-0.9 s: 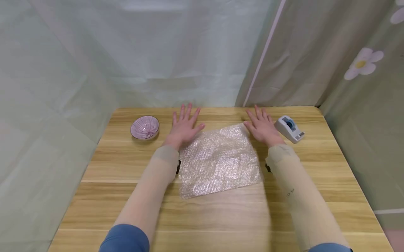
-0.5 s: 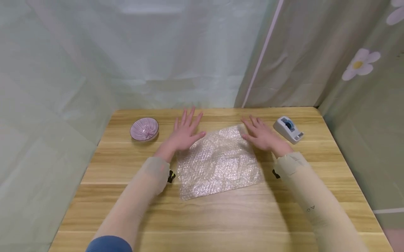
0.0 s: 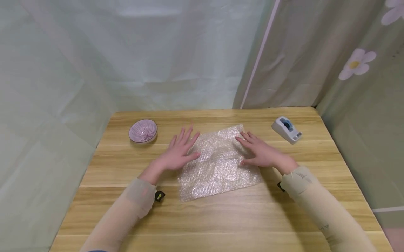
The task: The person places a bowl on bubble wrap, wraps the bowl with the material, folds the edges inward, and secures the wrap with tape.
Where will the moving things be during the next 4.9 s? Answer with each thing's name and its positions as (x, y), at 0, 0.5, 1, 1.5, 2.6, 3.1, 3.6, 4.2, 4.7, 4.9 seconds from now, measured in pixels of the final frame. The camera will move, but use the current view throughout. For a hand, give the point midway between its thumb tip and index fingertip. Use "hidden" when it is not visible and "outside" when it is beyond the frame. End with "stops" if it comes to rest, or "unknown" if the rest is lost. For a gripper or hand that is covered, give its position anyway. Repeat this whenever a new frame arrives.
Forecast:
left hand: (192, 142) (192, 151) (194, 156) (195, 161) (191, 165) (189, 164) unknown
right hand: (232, 150) (232, 157) (230, 163) (229, 163) (227, 164) (230, 166) (235, 164) stops

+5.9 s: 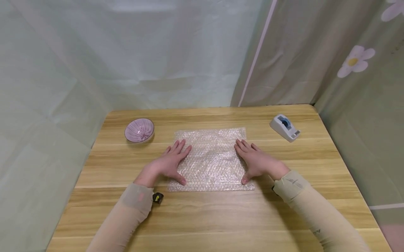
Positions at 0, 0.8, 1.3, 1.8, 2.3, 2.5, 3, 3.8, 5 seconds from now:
left hand: (181, 165) (177, 164) (169, 144) (118, 131) (119, 136) (122, 137) stops

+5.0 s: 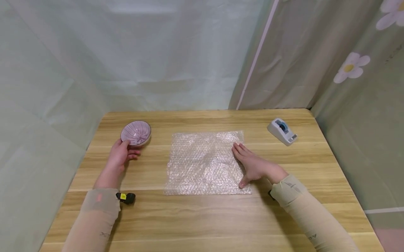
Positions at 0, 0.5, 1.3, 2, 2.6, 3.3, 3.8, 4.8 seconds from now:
purple striped ceramic bowl: (136, 134) (137, 134) (149, 134) (172, 138) (189, 144) (207, 150) (213, 153) (213, 153)
left hand: (122, 139) (122, 139) (133, 139) (156, 143) (173, 148) (191, 151) (197, 154) (196, 154)

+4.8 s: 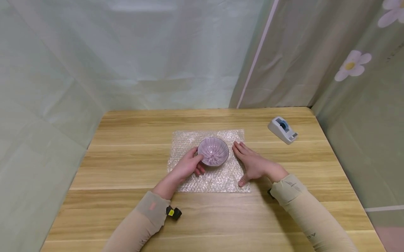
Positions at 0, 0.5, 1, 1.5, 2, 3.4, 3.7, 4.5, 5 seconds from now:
left hand: (196, 152) (197, 153) (196, 153) (196, 153) (191, 149) (179, 140) (182, 145) (189, 163) (189, 163)

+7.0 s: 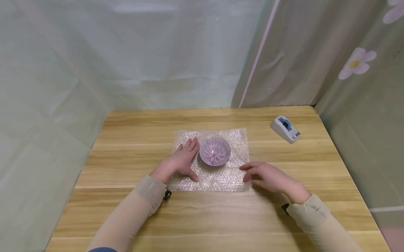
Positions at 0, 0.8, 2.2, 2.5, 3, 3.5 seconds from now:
right hand: (242, 183) (240, 182) (237, 176) (235, 172) (233, 167) (227, 155)

